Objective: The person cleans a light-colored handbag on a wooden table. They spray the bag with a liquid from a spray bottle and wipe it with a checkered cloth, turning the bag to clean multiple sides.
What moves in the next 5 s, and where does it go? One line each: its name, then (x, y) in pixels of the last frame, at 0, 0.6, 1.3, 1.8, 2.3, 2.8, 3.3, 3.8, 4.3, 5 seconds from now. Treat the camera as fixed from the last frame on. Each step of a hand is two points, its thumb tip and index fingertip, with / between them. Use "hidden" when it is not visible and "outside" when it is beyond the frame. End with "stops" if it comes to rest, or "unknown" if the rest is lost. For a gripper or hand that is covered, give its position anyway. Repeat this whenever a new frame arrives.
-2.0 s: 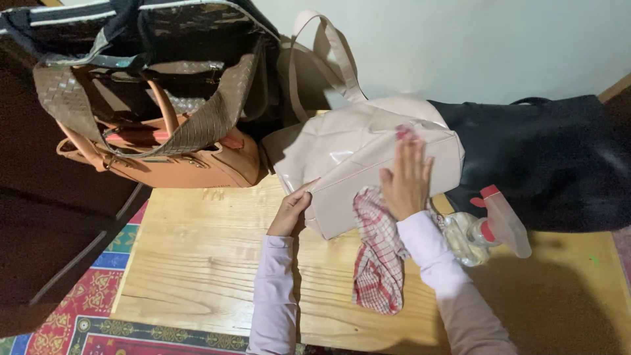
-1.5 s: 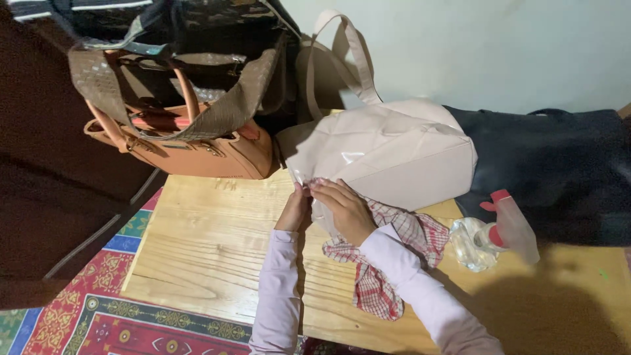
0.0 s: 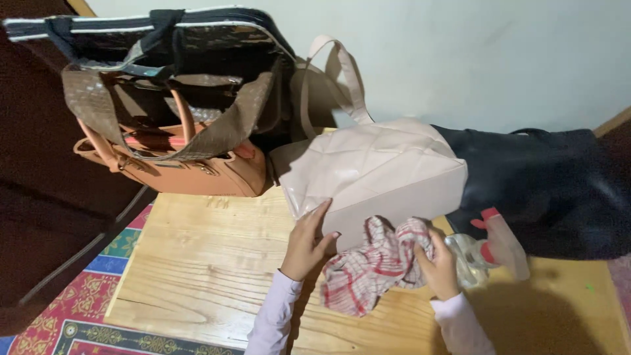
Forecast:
pale pink quilted handbag: (373, 177) (376, 179) (378, 185) (397, 178) (402, 119) (367, 145) (380, 158) (366, 196) (375, 194) (382, 202)
red and white checkered cloth: (375, 264) (389, 258) (393, 254) (396, 257) (429, 174) (465, 163) (472, 150) (437, 145) (418, 150) (402, 163)
left hand: (337, 234)/(328, 201) (358, 257)/(358, 233) (323, 155)/(304, 155) (351, 151)/(341, 143) (341, 160)/(320, 166) (371, 253)/(362, 262) (399, 238)/(392, 234) (402, 307)/(404, 298) (294, 208)/(277, 200) (315, 219)/(301, 185)
right hand: (416, 244)/(420, 229) (414, 209)/(422, 194) (414, 196)/(425, 194) (430, 210)/(438, 201) (445, 149)/(453, 131) (439, 114)/(428, 100) (444, 106)/(432, 96) (386, 136)/(370, 134) (389, 183)/(386, 162) (390, 202)/(398, 184)

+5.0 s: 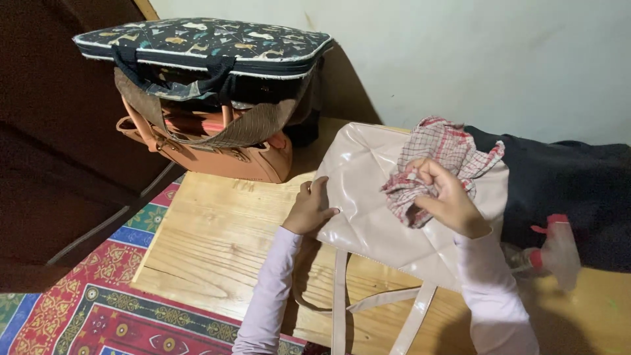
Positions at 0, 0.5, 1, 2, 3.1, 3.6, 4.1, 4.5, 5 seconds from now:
pale pink quilted handbag: (406, 202) (406, 202) (406, 202) (409, 201) (414, 213) (415, 205) (416, 207) (414, 209) (411, 205)
red and white checkered cloth: (436, 166) (408, 198) (385, 218) (367, 238) (353, 259) (352, 264) (349, 274) (349, 267) (346, 271)
left hand: (337, 212)/(326, 178) (383, 222)/(391, 212) (373, 208)/(363, 196) (329, 204)/(312, 171) (320, 207)/(314, 178) (309, 209)/(314, 176) (306, 212)/(307, 179) (284, 177)/(306, 175) (297, 178)/(310, 173)
right hand: (419, 203)/(429, 186) (438, 190)/(455, 169) (406, 135)/(412, 114) (350, 165)/(340, 139) (326, 197)/(316, 173) (322, 207)/(313, 183) (331, 229)/(314, 207) (319, 213)/(303, 192) (314, 224)/(308, 196)

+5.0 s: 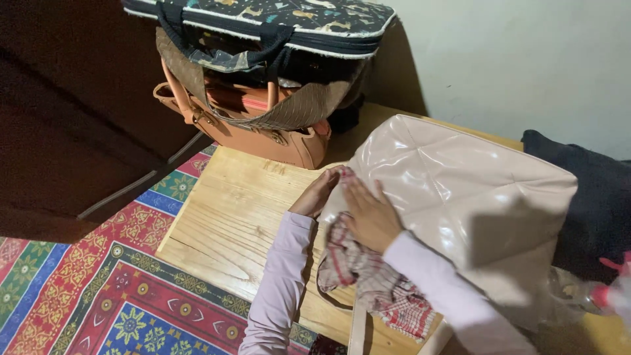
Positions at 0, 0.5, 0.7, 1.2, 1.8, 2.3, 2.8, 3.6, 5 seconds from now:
red and white checkered cloth: (373, 274) (394, 282) (395, 271) (382, 255) (400, 276) (381, 265) (384, 259) (375, 253) (390, 266)
clear spray bottle with red nozzle: (596, 295) (596, 295) (596, 295) (596, 295) (575, 287) (548, 287) (610, 285) (599, 307) (599, 307)
left hand: (331, 168)/(345, 163) (395, 276)/(385, 209) (384, 270)/(390, 220) (377, 200)/(378, 174) (396, 235)/(399, 205) (365, 210)/(354, 182) (397, 196)/(380, 171) (360, 194)/(356, 170) (337, 226)/(336, 184)
right hand: (344, 219)/(341, 189) (382, 233)/(377, 221) (406, 238)/(400, 208) (599, 313)/outside (541, 276)/(551, 227) (519, 285)/(513, 273) outside/(627, 242) outside (363, 191)/(354, 165)

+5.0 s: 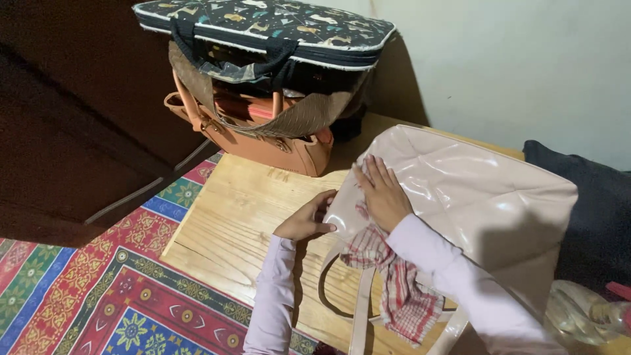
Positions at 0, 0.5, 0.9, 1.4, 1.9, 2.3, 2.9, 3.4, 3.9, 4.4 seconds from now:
red and white checkered cloth: (389, 271) (391, 286) (376, 291) (384, 225) (369, 267) (375, 288) (362, 258) (377, 284) (379, 275) (373, 254)
left hand: (336, 231)/(336, 189) (330, 238)/(332, 191) (328, 238)/(325, 185) (331, 229)/(332, 189) (329, 230)/(331, 189) (329, 231)/(335, 192) (337, 230)/(342, 193) (349, 223)/(347, 189) (344, 226)/(343, 193) (342, 226)/(344, 191)
right hand: (363, 196)/(353, 171) (359, 210)/(351, 183) (338, 232)/(324, 215) (376, 161)/(370, 146) (346, 218)/(333, 193) (371, 258)/(355, 244) (358, 198)/(353, 172) (397, 242)/(386, 223) (400, 226)/(397, 201) (400, 190)/(400, 169)

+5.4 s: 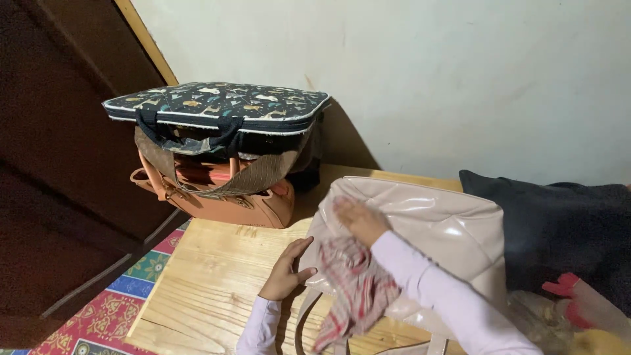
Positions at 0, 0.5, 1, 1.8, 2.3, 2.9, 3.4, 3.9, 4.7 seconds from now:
red and white checkered cloth: (353, 276) (359, 268) (355, 271) (338, 282) (347, 308) (321, 319) (313, 321) (319, 303) (329, 324)
left hand: (315, 272)/(312, 239) (315, 273)/(311, 239) (315, 271)/(311, 238) (316, 272)/(314, 243) (314, 274)/(312, 241) (309, 290)/(298, 238) (298, 293)/(292, 239) (297, 289)/(291, 238) (313, 278)/(311, 249)
right hand: (342, 217)/(331, 204) (376, 202)/(364, 175) (375, 208)/(374, 181) (329, 216)/(325, 196) (353, 257)/(337, 230) (323, 295)/(305, 266) (315, 288)/(296, 258) (306, 255)/(300, 230) (332, 279)/(332, 254)

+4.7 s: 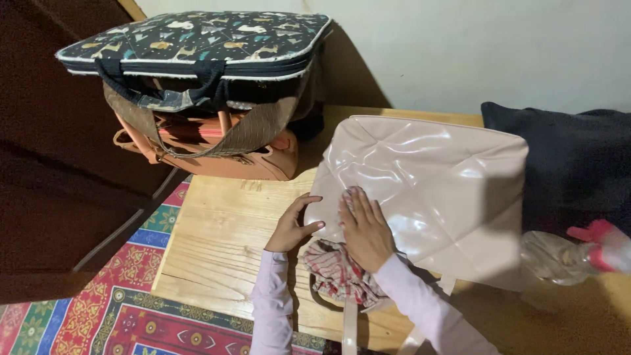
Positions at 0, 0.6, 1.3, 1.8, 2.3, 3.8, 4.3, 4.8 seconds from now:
red and white checkered cloth: (343, 268) (357, 261) (363, 253) (375, 255) (378, 212) (448, 230) (393, 214) (433, 219)
left hand: (324, 226)/(321, 197) (320, 212)/(319, 191) (327, 198)/(328, 182) (410, 260)/(386, 202) (383, 174)/(363, 145) (464, 196)/(454, 161) (380, 171)/(356, 148) (436, 176)/(434, 145)
right hand: (344, 226)/(343, 202) (375, 218)/(374, 195) (380, 194)/(383, 169) (384, 224)/(374, 202) (450, 231)/(452, 211) (470, 239)/(475, 215) (466, 230)/(473, 214) (466, 234)/(473, 214)

